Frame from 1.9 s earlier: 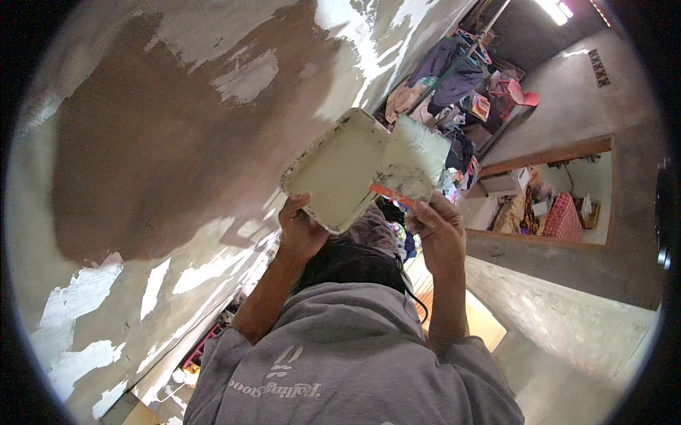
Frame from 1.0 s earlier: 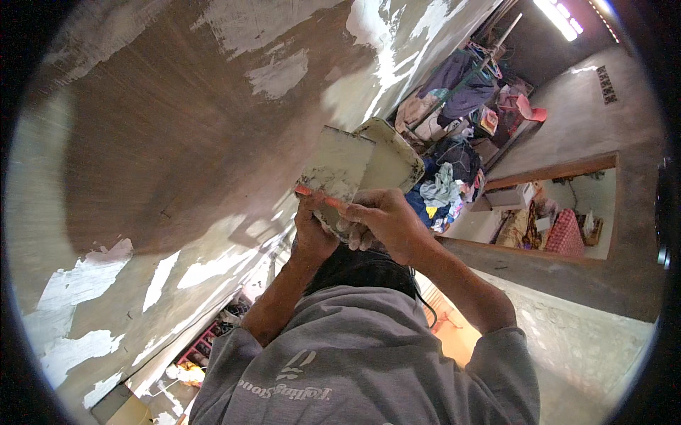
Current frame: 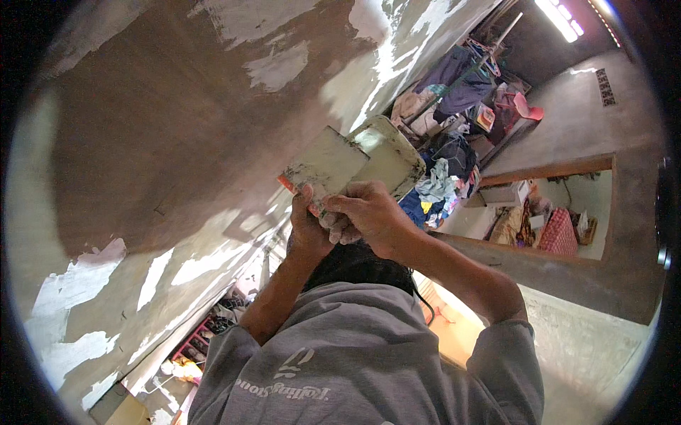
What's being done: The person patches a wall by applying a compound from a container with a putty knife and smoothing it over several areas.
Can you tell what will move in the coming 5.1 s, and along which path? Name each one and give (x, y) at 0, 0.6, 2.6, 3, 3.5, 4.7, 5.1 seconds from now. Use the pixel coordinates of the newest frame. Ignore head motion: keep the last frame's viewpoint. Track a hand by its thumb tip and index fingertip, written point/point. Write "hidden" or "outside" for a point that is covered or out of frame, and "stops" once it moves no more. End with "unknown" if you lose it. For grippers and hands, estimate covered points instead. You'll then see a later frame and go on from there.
rectangular plastic tray of putty: (380, 165) (361, 193) (368, 229) (378, 209) (361, 184) (358, 180) (365, 180)
wide putty knife with orange grip: (323, 169) (324, 171) (316, 197) (345, 161) (397, 145) (360, 199) (345, 207)
left hand: (292, 192)/(331, 188) (310, 193)/(332, 169) (321, 202)/(347, 188) (314, 197)/(345, 185) (306, 178)/(344, 170) (304, 180)/(344, 166) (297, 174)/(348, 168)
right hand: (326, 198)/(326, 215) (372, 156)/(371, 164) (341, 204)/(303, 172) (348, 178)/(317, 124) (414, 137)/(429, 134) (383, 218)/(371, 196) (367, 223)/(350, 206)

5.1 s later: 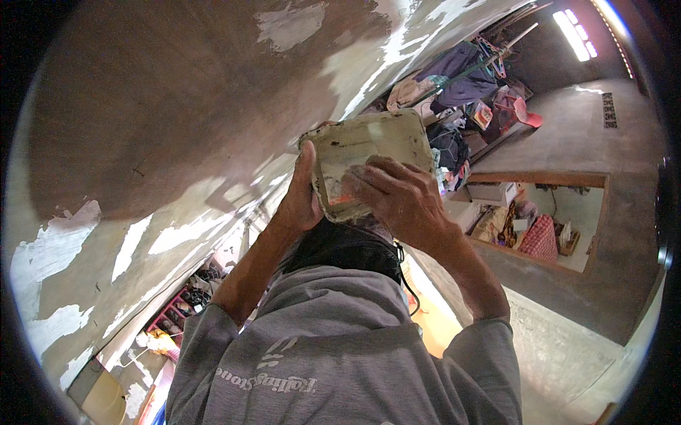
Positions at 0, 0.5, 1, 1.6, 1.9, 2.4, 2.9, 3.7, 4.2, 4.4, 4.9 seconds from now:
rectangular plastic tray of putty: (365, 155) (368, 158) (369, 156) (366, 158) (369, 165) (366, 169) (377, 157) (375, 154) (375, 154) (374, 152) (384, 156)
wide putty knife with orange grip: (343, 181) (375, 181) (359, 187) (358, 178) (401, 154) (390, 138) (428, 148) (372, 152) (387, 143) (389, 141) (391, 153)
left hand: (294, 140)/(347, 141) (305, 140)/(353, 138) (302, 136)/(358, 140) (300, 143)/(350, 141) (304, 146)/(348, 140) (308, 147)/(350, 131) (321, 136)/(349, 134) (314, 131)/(362, 131) (311, 131)/(365, 130) (305, 129)/(361, 130) (316, 136)/(368, 130)
right hand: (365, 201)/(349, 181) (397, 201)/(387, 181) (377, 211)/(366, 191) (383, 187)/(372, 174) (422, 156)/(419, 157) (404, 165)/(406, 143) (430, 171)/(435, 157) (391, 160)/(392, 149) (402, 147)/(405, 149) (404, 145)/(409, 152) (409, 157)/(410, 158)

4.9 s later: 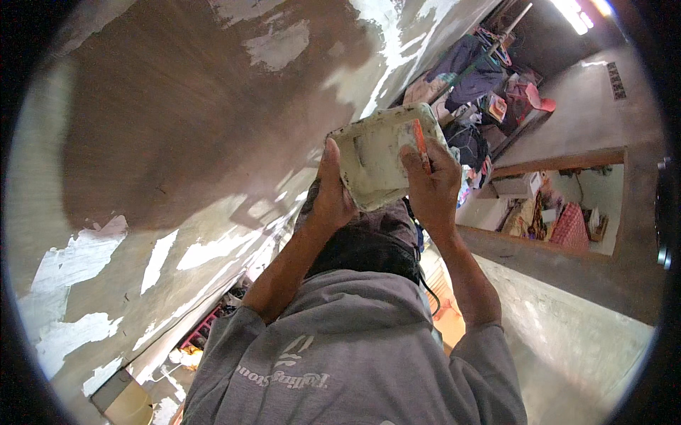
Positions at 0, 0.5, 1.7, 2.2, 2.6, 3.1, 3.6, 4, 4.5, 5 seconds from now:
rectangular plastic tray of putty: (387, 155) (384, 158) (381, 166) (378, 166) (381, 151) (384, 119) (379, 108) (369, 80) (359, 76) (358, 71)
wide putty knife with orange grip: (392, 151) (378, 162) (377, 168) (387, 174) (406, 151) (422, 120) (435, 113) (440, 75) hidden hidden
left hand: (319, 143)/(370, 133) (316, 144)/(373, 138) (318, 145)/(374, 144) (320, 146)/(369, 146) (305, 136)/(361, 131) (303, 108)/(366, 99) (295, 96)/(366, 89) (293, 69)/(354, 67) (271, 63)/(328, 64) (260, 55)/(323, 55)
right hand: (408, 152)/(411, 154) (399, 162)/(406, 168) (398, 166)/(405, 166) (414, 161)/(401, 158) (425, 177)/(421, 153) (443, 139)/(436, 124) (458, 130)/(447, 115) (467, 88)/(453, 77) unknown

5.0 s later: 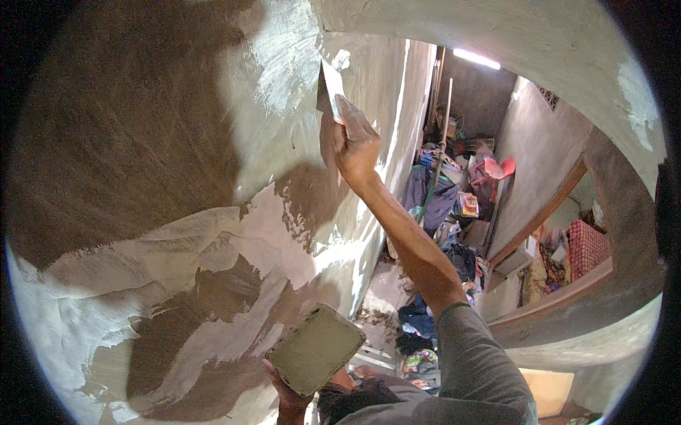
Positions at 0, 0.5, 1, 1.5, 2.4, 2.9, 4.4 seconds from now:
wide putty knife with orange grip: (334, 87) (357, 75) (379, 74) (369, 75) (372, 67) (382, 68) (356, 69)
left hand: (261, 363)/(294, 340) (303, 370)/(278, 344) (251, 362)/(281, 336) (255, 367)/(284, 340) (260, 372)/(289, 345) (259, 374)/(286, 346) (271, 384)/(285, 352)
right hand: (345, 113)/(346, 95) (361, 84)/(362, 79) (379, 87)/(381, 77) (375, 89)/(377, 81) (379, 80)/(380, 70) (380, 83)/(381, 77) (358, 89)/(358, 73)

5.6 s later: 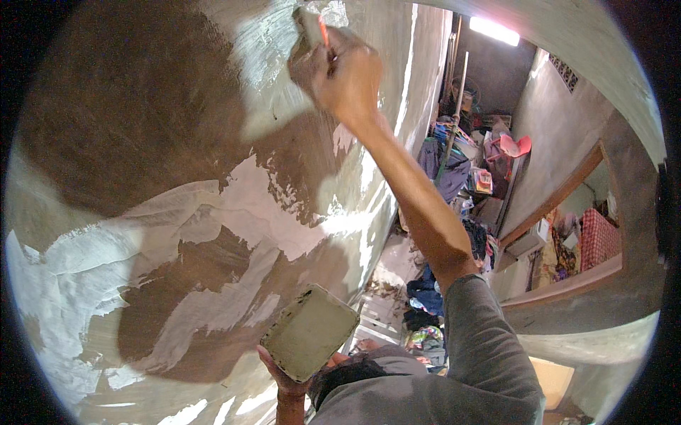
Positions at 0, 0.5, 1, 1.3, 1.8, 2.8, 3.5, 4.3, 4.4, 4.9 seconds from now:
rectangular plastic tray of putty: (310, 333) (298, 339) (278, 347) (280, 347) (285, 350) (297, 346) (308, 344) stops
wide putty knife with orange grip: (313, 28) hidden hidden hidden (391, 182) (326, 128) (326, 97) (305, 34) (281, 58) (275, 41)
left hand: (255, 350)/(288, 323) (253, 363)/(258, 337) (231, 367)/(248, 345) (239, 368)/(248, 346) (240, 371)/(249, 348) (254, 367)/(276, 344) (262, 362)/(287, 337) stops

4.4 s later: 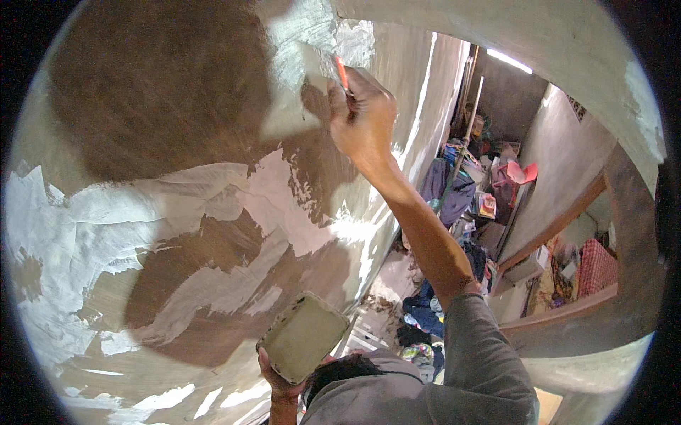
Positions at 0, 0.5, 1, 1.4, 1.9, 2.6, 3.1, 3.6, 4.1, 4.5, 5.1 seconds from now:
wide putty knife with orange grip: (323, 64) (322, 48) (308, 74) (300, 55) (314, 70) (322, 144) (295, 152) (328, 103) (347, 62) (282, 24) (280, 128)
left hand: (256, 351)/(285, 327) (257, 350)/(286, 326) (255, 348)/(281, 326) (256, 348)/(285, 326) (256, 348)/(283, 326) (254, 350)/(284, 326) (253, 353)/(280, 329) (256, 353)/(284, 329) (251, 351)/(278, 326) (248, 352)/(283, 328) (247, 339)/(273, 314)
right hand: (339, 76)/(337, 67) (340, 69)/(338, 53) (326, 107)/(319, 87) (320, 72)/(318, 64) (333, 88)/(335, 76) (331, 179)/(330, 159) (294, 180)/(295, 158) (340, 132)/(338, 108) (354, 92)/(354, 80) (300, 60)/(292, 21) (307, 159)/(299, 138)

